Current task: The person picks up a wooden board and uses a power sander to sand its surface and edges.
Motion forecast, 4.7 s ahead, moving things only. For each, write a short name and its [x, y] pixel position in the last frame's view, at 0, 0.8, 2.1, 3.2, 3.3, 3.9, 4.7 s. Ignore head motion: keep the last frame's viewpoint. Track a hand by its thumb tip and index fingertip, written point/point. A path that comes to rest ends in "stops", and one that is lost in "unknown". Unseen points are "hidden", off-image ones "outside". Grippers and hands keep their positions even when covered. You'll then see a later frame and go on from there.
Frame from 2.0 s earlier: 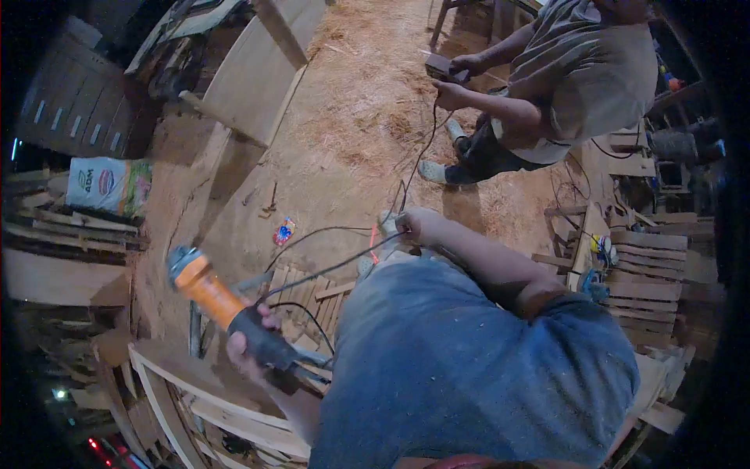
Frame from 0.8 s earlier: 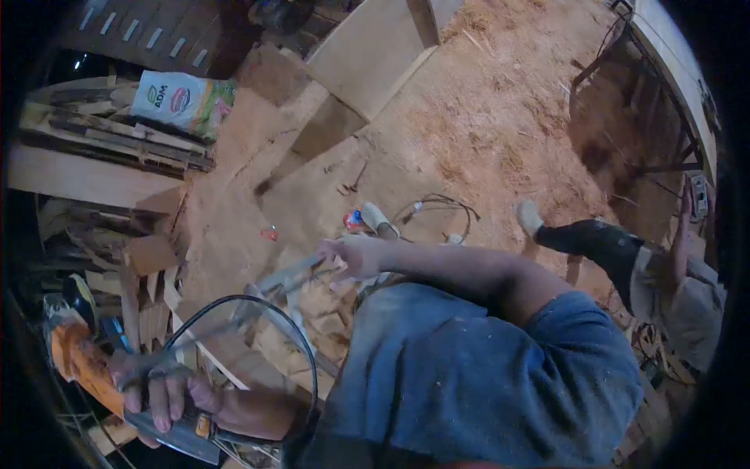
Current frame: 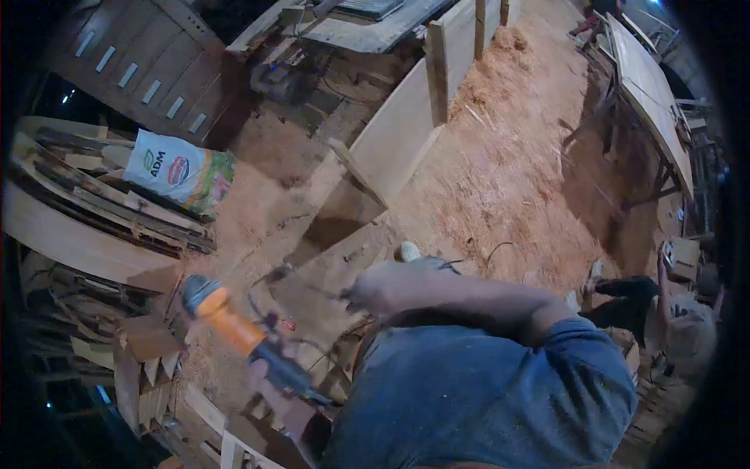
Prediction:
orange and black angle grinder sander: [244, 337] [224, 183] [203, 128] [340, 30] [343, 31] [334, 29] [338, 25]
left hand: [258, 367]/[260, 327] [224, 199]/[236, 195] [206, 126]/[208, 131] [330, 37]/[335, 29] [336, 38]/[340, 29] [328, 42]/[336, 32] [330, 42]/[335, 33]
right hand: [359, 310]/[353, 303] [423, 186]/[429, 194] [415, 53]/[421, 58] [390, 70]/[387, 76] [392, 65]/[389, 71] [395, 55]/[389, 59] [397, 50]/[391, 51]

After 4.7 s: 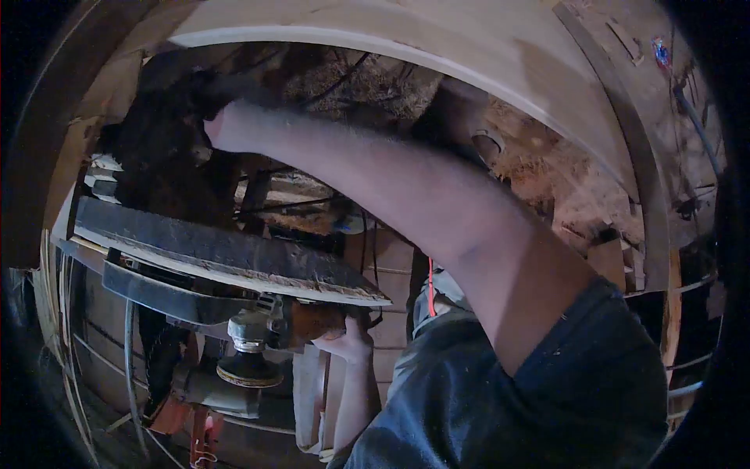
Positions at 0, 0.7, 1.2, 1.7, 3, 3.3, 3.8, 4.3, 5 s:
orange and black angle grinder sander: [299, 325] [304, 325] [285, 302] [286, 356] [277, 311] [283, 292] [278, 272] [340, 409] [435, 440]
red miter saw with dark base: [182, 358] [182, 358] [182, 358] [182, 358] [143, 309] [174, 323] hidden hidden [134, 315]
left hand: [348, 309]/[308, 304] [350, 310]/[308, 301] [330, 298]/[286, 295] [318, 347]/[292, 335] [169, 286]/[171, 280] [180, 323]/[180, 307] [304, 304]/[305, 299] [397, 384]/[364, 363] [453, 412]/[454, 408]
right hand: [201, 132]/[214, 133] [200, 144]/[210, 135] [280, 107]/[293, 79] [340, 338]/[341, 315] [285, 313]/[311, 283] [290, 295]/[316, 267] [282, 278]/[291, 252] [346, 401]/[355, 393] [422, 442]/[422, 428]

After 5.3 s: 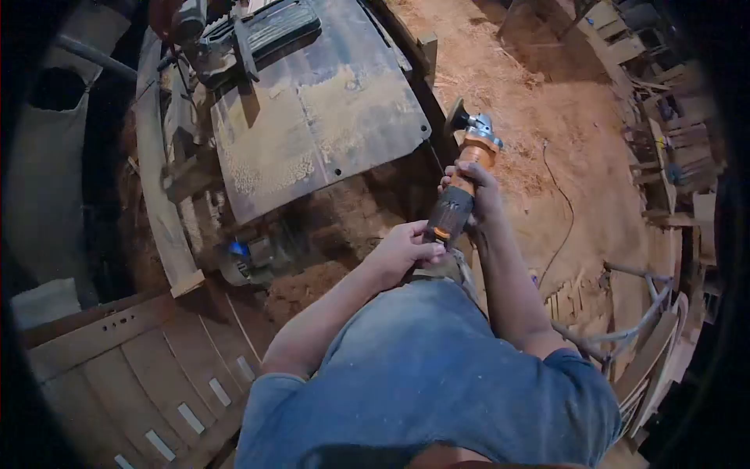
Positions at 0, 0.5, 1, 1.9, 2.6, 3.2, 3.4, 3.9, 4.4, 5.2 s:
orange and black angle grinder sander: [465, 178] [372, 126] [342, 105] [334, 104] stops
left hand: [445, 250]/[447, 235] [395, 152]/[376, 143] [367, 129]/[343, 127] [408, 171]/[380, 140] [527, 256]/[527, 242] [541, 260]/[535, 246] [574, 264]/[568, 249] [593, 205]/[587, 191] [667, 104]/[656, 94] [689, 83]/[685, 64]
right hand: [463, 166]/[456, 164] [422, 152]/[420, 146] [459, 351]/[459, 359] [498, 376]/[493, 378] [526, 357]/[524, 355] [565, 351]/[560, 351] [573, 346]/[571, 346] [587, 313]/[584, 315] [617, 288]/[613, 290] [643, 260]/[640, 260]

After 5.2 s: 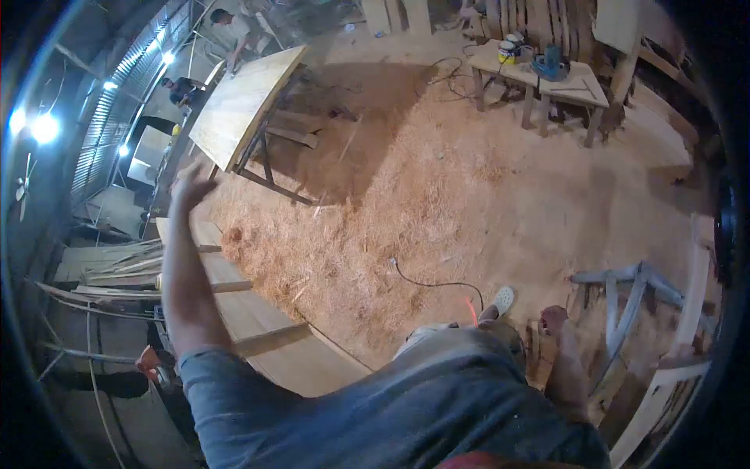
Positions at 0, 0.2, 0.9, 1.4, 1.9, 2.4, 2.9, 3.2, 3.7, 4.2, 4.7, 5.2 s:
curved pale wooden board: [680, 373] [680, 373] [680, 373] [680, 373] [723, 261] hidden [700, 191] [630, 167] [571, 133] [579, 122] [571, 127] [537, 155]
left hand: [217, 180]/[204, 164] [326, 41]/[312, 24] [501, 182]/[501, 177] [526, 112]/[521, 111] [546, 164]/[535, 164] [562, 134]/[551, 136] [494, 200]/[489, 206] [477, 252]/[475, 255] [481, 265]/[479, 269] [490, 234]/[487, 240] [512, 250]/[508, 257] [517, 339]/[515, 338]
right hand: [548, 308]/[541, 313] [563, 296]/[562, 299] [564, 293]/[563, 295] [655, 189]/[655, 188] [678, 199]/[679, 201] [683, 197]/[687, 200] [674, 166]/[681, 165] [627, 166]/[635, 160] [575, 132]/[584, 123] [582, 123]/[589, 114] [580, 131]/[583, 121] [536, 169]/[541, 158]

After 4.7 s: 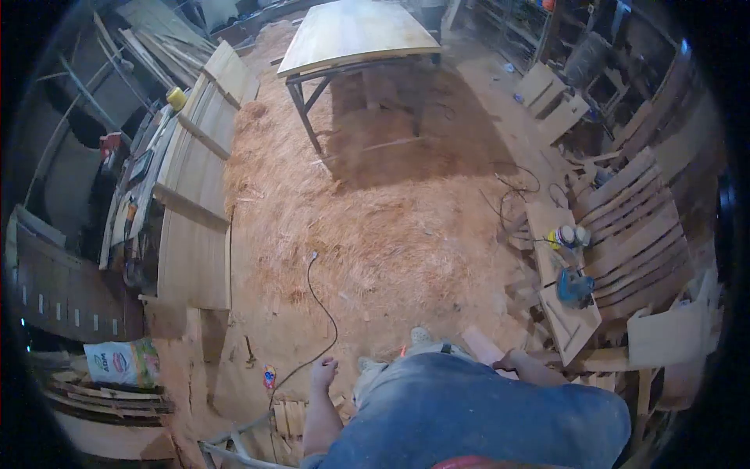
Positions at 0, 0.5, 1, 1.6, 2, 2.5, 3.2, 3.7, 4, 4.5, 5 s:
curved pale wooden board: [492, 356] [422, 346] [327, 337] [226, 298] [209, 302] [186, 329] [129, 319] [128, 311] [126, 294] [119, 261] [121, 249]
left hand: [337, 362]/[334, 360] [285, 398]/[287, 396] [262, 411]/[265, 412] [217, 388]/[220, 390] [204, 392]/[207, 393] [184, 405]/[182, 406] [118, 332]/[118, 323] [109, 326]/[112, 319] [108, 309]/[109, 304] [102, 275]/[106, 271] [105, 256]/[106, 255]
right hand: [489, 369]/[507, 365] [415, 349]/[434, 346] [341, 345]/[353, 337] [236, 304]/[245, 296] [217, 308]/[228, 299] [188, 335]/[192, 331] [123, 321]/[125, 319] [96, 283]/[98, 272] [85, 228]/[91, 214] [97, 225]/[103, 217] [57, 159]/[51, 159]

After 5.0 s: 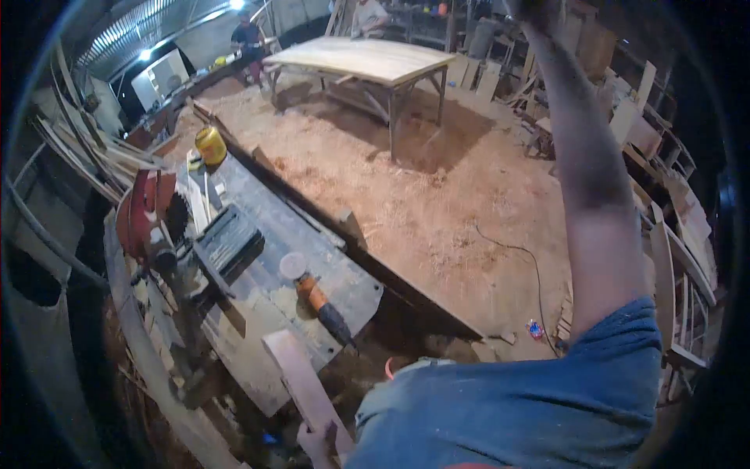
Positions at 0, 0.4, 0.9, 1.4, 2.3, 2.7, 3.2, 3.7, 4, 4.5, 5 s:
orange and black angle grinder sander: [318, 301] [318, 301] [318, 297] [400, 325] [445, 342] [404, 283] [391, 255] [389, 262] [373, 289] [315, 338] [255, 384]
curved pale wooden board: [309, 395] [310, 415] [330, 428] [324, 387] [336, 318] [316, 336] [313, 337] [313, 337] [313, 337] [320, 341] [314, 335]
left hand: [328, 422]/[316, 422] [300, 419]/[294, 421] [323, 448]/[310, 449] [306, 406]/[292, 404] [313, 325]/[306, 321] [354, 325]/[338, 308] [424, 306]/[429, 289] [426, 321]/[413, 327] [332, 335]/[328, 330] [235, 388]/[237, 388] [218, 406]/[236, 390]
right hand: outside [355, 274]/[366, 257] [310, 311]/[329, 305] [401, 344]/[413, 327] [435, 361]/[456, 346] [394, 310]/[408, 292] [392, 235]/[373, 245] [374, 262]/[376, 258] [371, 303]/[368, 291] [317, 354]/[316, 337] [259, 396]/[262, 384]

